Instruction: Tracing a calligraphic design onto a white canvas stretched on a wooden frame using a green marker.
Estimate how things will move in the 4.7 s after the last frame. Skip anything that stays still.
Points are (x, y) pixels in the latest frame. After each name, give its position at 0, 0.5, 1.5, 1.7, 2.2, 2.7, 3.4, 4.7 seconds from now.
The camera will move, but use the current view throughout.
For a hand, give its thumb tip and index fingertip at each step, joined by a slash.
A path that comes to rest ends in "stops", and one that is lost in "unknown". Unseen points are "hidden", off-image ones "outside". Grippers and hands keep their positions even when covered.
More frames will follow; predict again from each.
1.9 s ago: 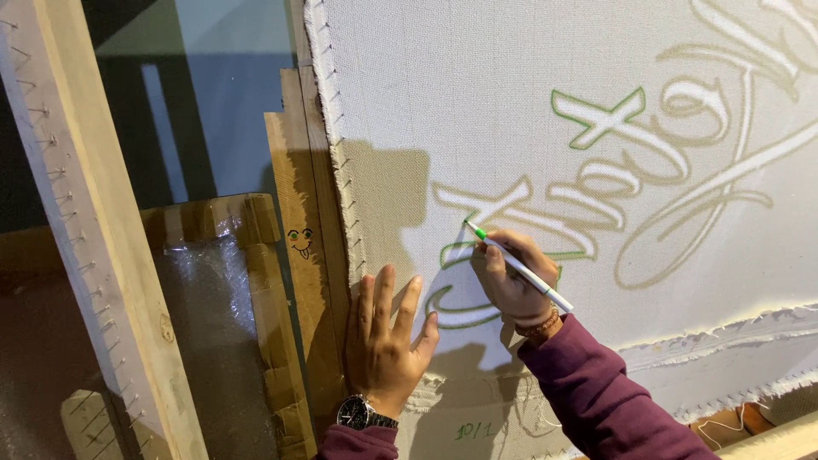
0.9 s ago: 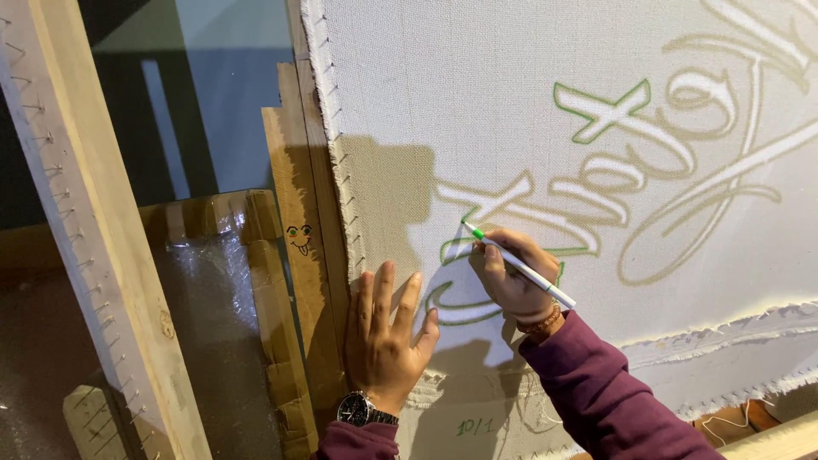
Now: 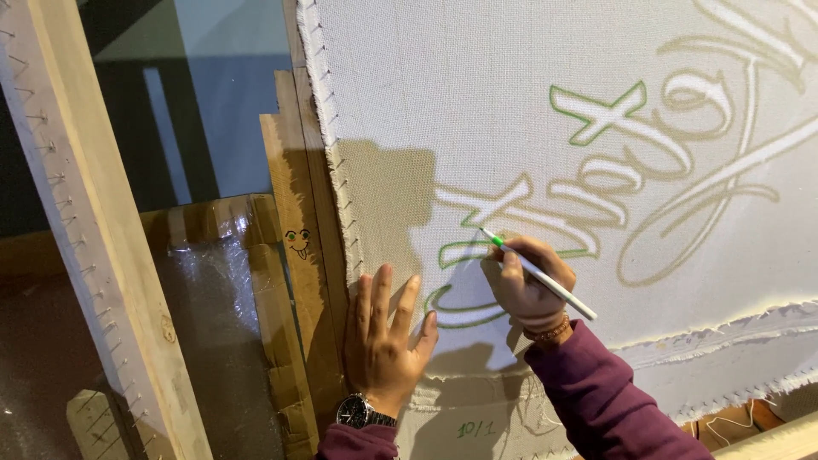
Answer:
white marker with green tip: (538, 273) (512, 288) (520, 278) (521, 277) (521, 279) (508, 276) (539, 283) (543, 264)
right hand: (513, 253)/(507, 243) (488, 266)/(489, 252) (498, 251)/(496, 242) (500, 252)/(498, 243) (499, 255)/(500, 243) (482, 254)/(485, 240) (516, 261)/(513, 247) (519, 244)/(515, 232)

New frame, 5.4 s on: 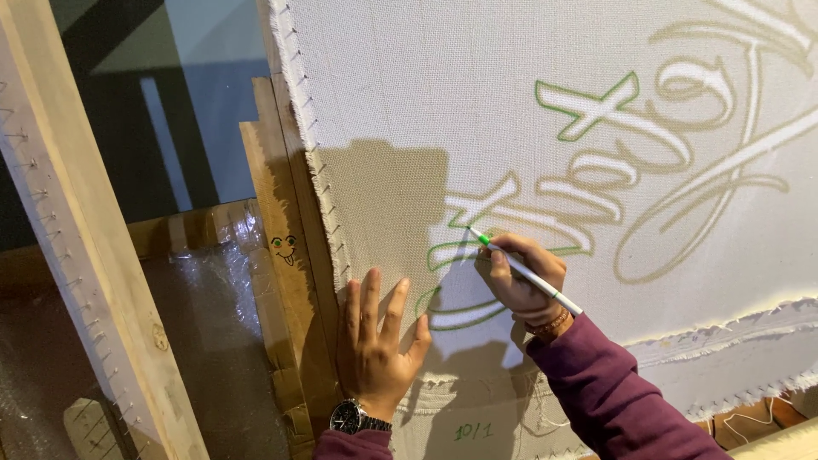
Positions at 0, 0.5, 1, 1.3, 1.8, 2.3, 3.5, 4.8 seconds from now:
white marker with green tip: (525, 271) (535, 261) (523, 271) (525, 269) (547, 267) (556, 308) (469, 241) (470, 252)
left hand: (424, 316)/(406, 283) (425, 317)/(405, 284) (423, 316)/(407, 286) (424, 316)/(407, 284) (424, 317)/(406, 284) (424, 320)/(405, 286) (354, 285)/(371, 266) (353, 286)/(371, 277)
right hand: (499, 250)/(494, 241) (510, 237)/(509, 229) (497, 251)/(494, 242) (499, 250)/(495, 240) (525, 244)/(516, 236) (532, 288)/(528, 275) (446, 215)/(443, 206) (447, 227)/(440, 222)

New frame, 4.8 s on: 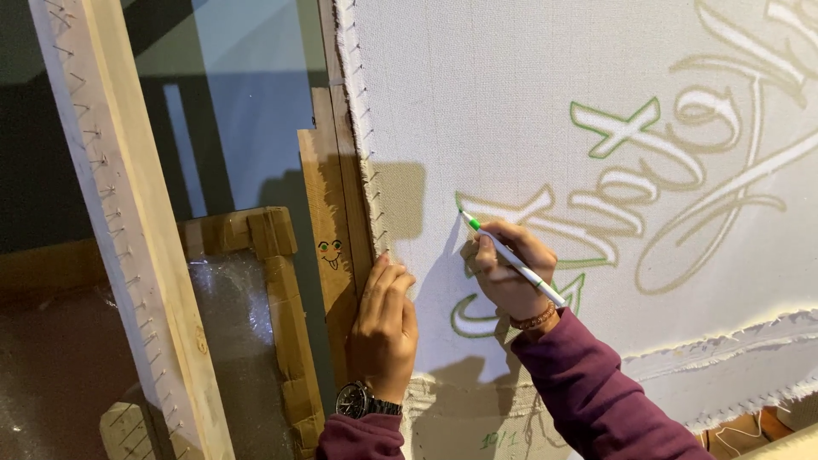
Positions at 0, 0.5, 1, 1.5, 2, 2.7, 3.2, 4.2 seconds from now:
white marker with green tip: (513, 258) (518, 259) (527, 264) (539, 264) (551, 271) (576, 263) (556, 228) (521, 206)
left hand: (394, 289)/(413, 281) (394, 288)/(411, 280) (394, 293)/(411, 281) (392, 293)/(410, 280) (391, 292)/(409, 281) (429, 257)/(422, 238) (417, 245)/(418, 222) (399, 250)/(417, 225)
right hand: (489, 233)/(484, 228) (495, 236)/(492, 234) (503, 241)/(499, 235) (518, 244)/(513, 235) (526, 250)/(522, 241) (545, 242)/(542, 230) (516, 216)/(512, 209) (482, 201)/(476, 194)

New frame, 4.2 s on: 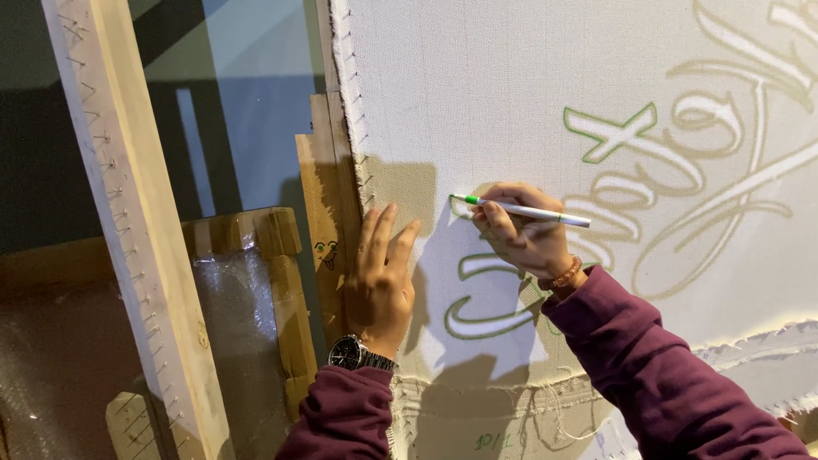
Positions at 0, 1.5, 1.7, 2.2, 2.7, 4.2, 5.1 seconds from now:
white marker with green tip: (520, 210) (532, 218) (535, 220) (545, 222) (555, 225) (500, 262) (490, 254)
left hand: (397, 253)/(416, 227) (393, 254)/(415, 232) (392, 254)/(414, 232) (390, 256)/(413, 236) (388, 256)/(414, 238) stops
right hand: (480, 205)/(475, 197) (492, 217)/(488, 212) (498, 216)/(494, 211) (505, 220)/(502, 215) (517, 225)/(512, 217) (480, 242)/(479, 228) (469, 232)/(469, 219)

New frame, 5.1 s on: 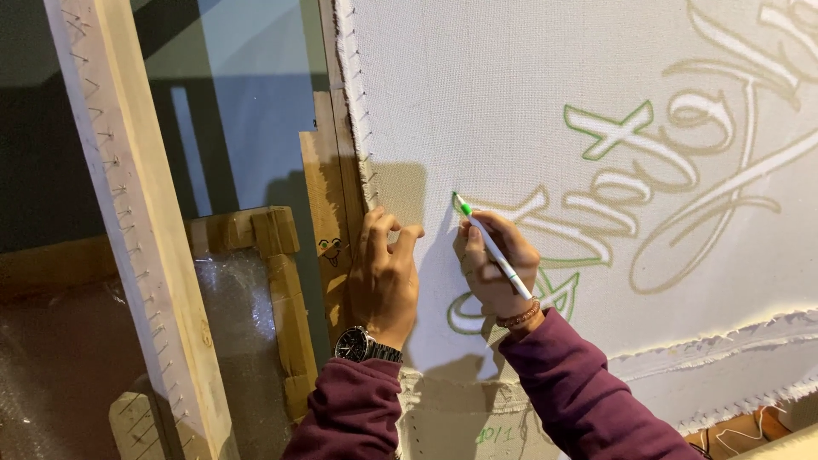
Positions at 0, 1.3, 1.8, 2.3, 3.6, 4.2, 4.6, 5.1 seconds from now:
white marker with green tip: (493, 248) (521, 253) (531, 255) (540, 257) (604, 243) (576, 237) (570, 239) (561, 248)
right hand: (473, 227)/(473, 215) (500, 231)/(498, 221) (510, 234)/(509, 223) (520, 235)/(519, 223) (583, 218)/(579, 209) (554, 212)/(553, 200) (549, 214)/(547, 205) (533, 227)/(530, 216)

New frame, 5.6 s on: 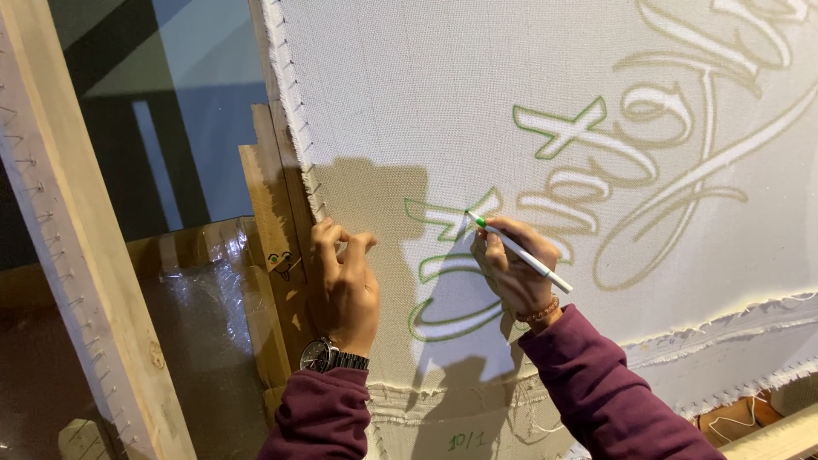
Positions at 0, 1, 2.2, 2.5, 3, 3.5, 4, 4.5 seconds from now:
white marker with green tip: (519, 252) (569, 236) (551, 224) (555, 230) (561, 238) (557, 243) (547, 246) (559, 241)
right hand: (491, 231)/(487, 221) (545, 211)/(542, 200) (521, 206)/(517, 199) (526, 213)/(523, 205) (532, 220)/(527, 212) (526, 225)/(522, 219) (518, 231)/(512, 223) (529, 223)/(521, 218)

